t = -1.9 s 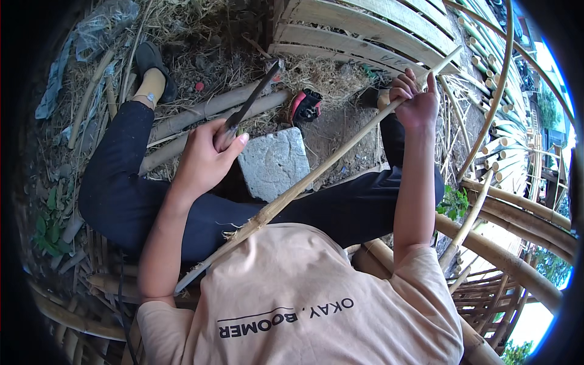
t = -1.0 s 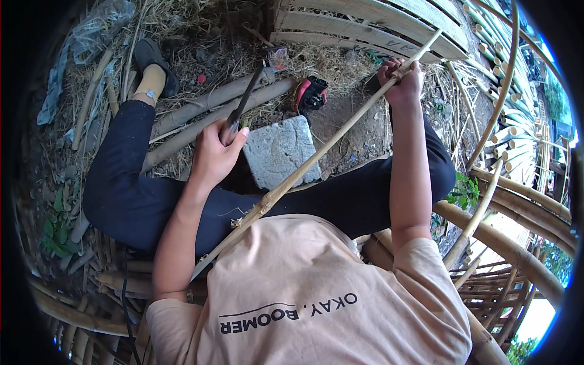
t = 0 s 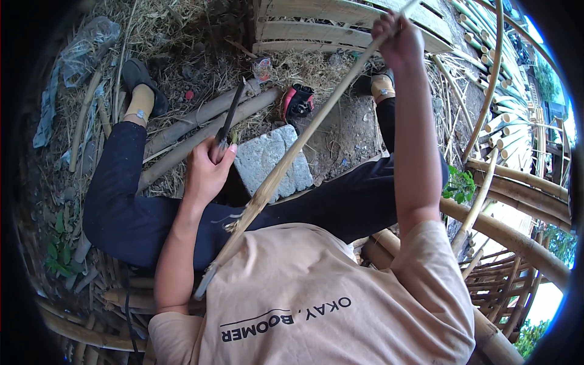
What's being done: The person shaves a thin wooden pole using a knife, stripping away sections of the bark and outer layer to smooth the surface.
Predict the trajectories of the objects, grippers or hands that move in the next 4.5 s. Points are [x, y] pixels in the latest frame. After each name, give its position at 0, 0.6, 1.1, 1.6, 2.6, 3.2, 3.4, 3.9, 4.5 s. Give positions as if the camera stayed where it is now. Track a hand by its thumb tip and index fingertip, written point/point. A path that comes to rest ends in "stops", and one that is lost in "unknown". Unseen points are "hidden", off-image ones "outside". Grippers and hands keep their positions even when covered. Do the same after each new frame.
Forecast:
thin bamboo pole: [310, 129] [309, 107] [309, 107] [309, 107] [309, 107] [282, 108] [244, 96] [260, 96] [262, 96]
large knife with metal handle: [223, 134] [198, 131] [189, 129] [186, 139] [262, 150] [335, 86] [330, 89] [279, 112] [280, 121]
left hand: [233, 146]/[220, 157] [223, 135]/[220, 143] [205, 131]/[203, 138] [212, 133]/[208, 141] [288, 171]/[283, 147] [254, 165]/[260, 176] [235, 140]/[245, 151] [241, 139]/[253, 153] [242, 143]/[252, 159]
right hand: [403, 13]/[387, 9] [387, 48]/[376, 40] [486, 104]/[480, 98] [440, 136]/[439, 141] [265, 205]/[261, 178] [326, 125]/[319, 112] [315, 131]/[314, 125] [291, 128]/[304, 121] [301, 129]/[301, 125]

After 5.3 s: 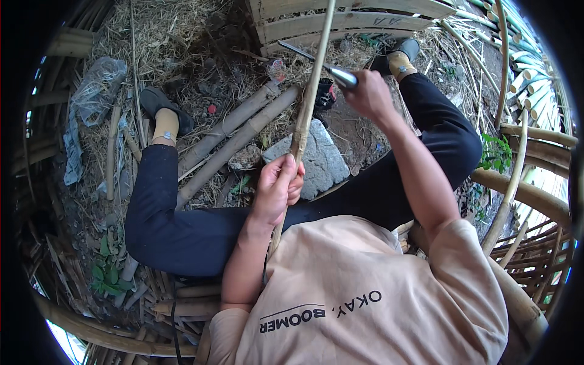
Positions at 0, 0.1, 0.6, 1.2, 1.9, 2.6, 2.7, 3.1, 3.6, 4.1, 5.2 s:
thin bamboo pole: [308, 102] [301, 102] [274, 95] [277, 94] [278, 95] [281, 92] [281, 93] [278, 97] [282, 95] [281, 99] [291, 104]
large knife with metal handle: [335, 73] [335, 75] [313, 106] [312, 111] [310, 114] [315, 105] [315, 105] [367, 52] [315, 102] [307, 116] [334, 83]
left hand: [289, 157]/[299, 173] [284, 155]/[294, 172] [263, 147]/[276, 161] [269, 147]/[280, 164] [270, 146]/[282, 163] [273, 146]/[285, 162] [273, 145]/[285, 162] [269, 149]/[282, 165] [272, 148]/[285, 162] [271, 149]/[284, 162] [276, 152]/[289, 167]
right hand: [344, 84]/[348, 79] [340, 87]/[348, 87] [316, 120]/[322, 114] [325, 115]/[325, 108] [332, 118]/[328, 113] [328, 104]/[328, 98] [327, 101]/[330, 98] [354, 65]/[364, 71] [315, 116]/[323, 107] [324, 122]/[326, 116] [325, 96]/[339, 100]

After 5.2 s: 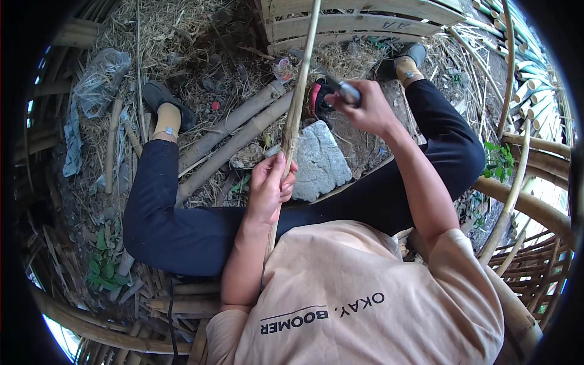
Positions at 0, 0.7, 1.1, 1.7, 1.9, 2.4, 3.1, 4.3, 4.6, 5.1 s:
thin bamboo pole: [297, 105] [284, 104] [281, 101] [283, 104] [283, 102] [282, 99] [288, 100] [294, 109] [292, 105] [288, 108]
large knife with metal handle: [341, 86] [321, 106] [317, 112] [312, 121] [313, 114] [315, 107] [322, 104] [320, 121] [319, 114] [331, 101]
left hand: [280, 153]/[292, 170] [283, 155]/[286, 153] [281, 155]/[287, 158] [285, 156]/[282, 155] [283, 155]/[281, 156] [282, 151]/[281, 153] [288, 156]/[282, 153] [292, 159]/[286, 160] [289, 159]/[283, 158] [285, 159]/[284, 170]
right hand: [331, 99]/[345, 103] [322, 121]/[329, 112] [321, 124]/[330, 115] [332, 126]/[331, 119] [334, 117]/[334, 111] [337, 108]/[334, 97] [342, 111]/[341, 105] [341, 126]/[339, 120] [340, 118]/[340, 111] [340, 110]/[336, 102]

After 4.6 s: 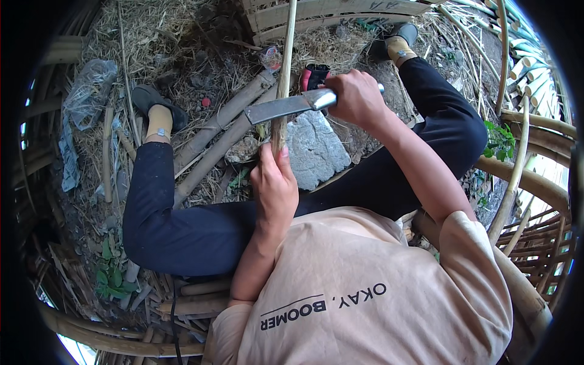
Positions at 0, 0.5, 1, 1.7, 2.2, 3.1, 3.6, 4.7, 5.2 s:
thin bamboo pole: [283, 92] [279, 96] [281, 94] [281, 101] [268, 82] [281, 69] [285, 67] stops
large knife with metal handle: [312, 100] [324, 86] [315, 90] [336, 59] [304, 100] [318, 79] [319, 85] [328, 84] [331, 69]
left hand: [284, 148]/[278, 148] [280, 149]/[280, 159] [283, 150]/[280, 156] [278, 157]/[285, 156] [274, 135]/[266, 138] [279, 140]/[272, 142] [282, 141]/[275, 141] [289, 135]/[282, 134] [286, 136]/[277, 135]
right hand: [334, 102]/[334, 95] [333, 94]/[329, 86] [337, 95]/[334, 88] [331, 69]/[340, 67] [315, 112]/[321, 105] [329, 73]/[334, 71] [336, 85]/[334, 81] [338, 83]/[335, 77] [332, 60]/[335, 57]

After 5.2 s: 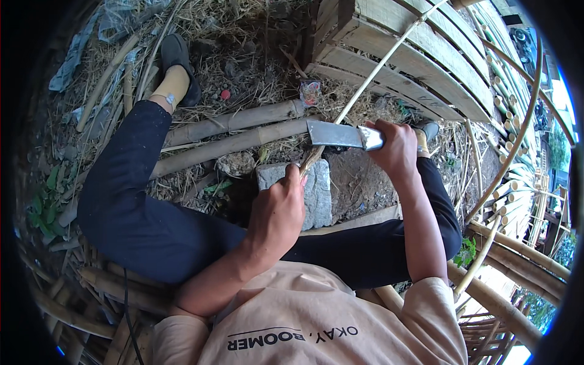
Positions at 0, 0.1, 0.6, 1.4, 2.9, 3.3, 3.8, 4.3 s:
large knife with metal handle: [365, 138] [397, 114] [352, 155] [352, 151] [359, 149] [365, 139] [369, 147] [371, 127]
left hand: [302, 183]/[293, 176] [301, 184]/[292, 177] [299, 188]/[292, 180] [295, 192]/[291, 177] [293, 191]/[289, 185] [297, 184]/[291, 180] [296, 191]/[292, 180] [295, 189]/[291, 182]
right hand: [370, 131]/[374, 130] [395, 125]/[397, 121] [357, 163]/[365, 158] [360, 159]/[363, 156] [372, 152]/[371, 146] [378, 138]/[376, 129] [377, 150]/[378, 146] [392, 130]/[389, 123]

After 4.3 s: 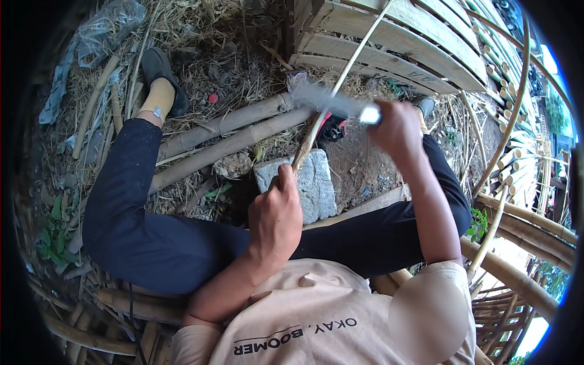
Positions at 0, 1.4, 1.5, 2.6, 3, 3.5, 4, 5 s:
thin bamboo pole: [324, 112] [322, 119] [324, 115] [321, 120] [322, 121] [319, 123] stops
large knife with metal handle: [363, 111] [385, 117] [378, 121] [344, 141] [344, 142] [345, 143] [343, 143] [353, 126]
left hand: [292, 184]/[288, 178] [296, 186]/[287, 177] [299, 185]/[287, 176] [306, 188]/[291, 176] [312, 189]/[297, 180] [284, 167]/[302, 183] [299, 176]/[293, 187] [298, 180]/[287, 183]
right hand: [386, 112]/[381, 104] [385, 117]/[389, 115] [382, 123]/[384, 118] [349, 154]/[363, 147] [350, 156]/[363, 144] [353, 158]/[366, 146] [352, 157]/[360, 142] [374, 125]/[373, 118]

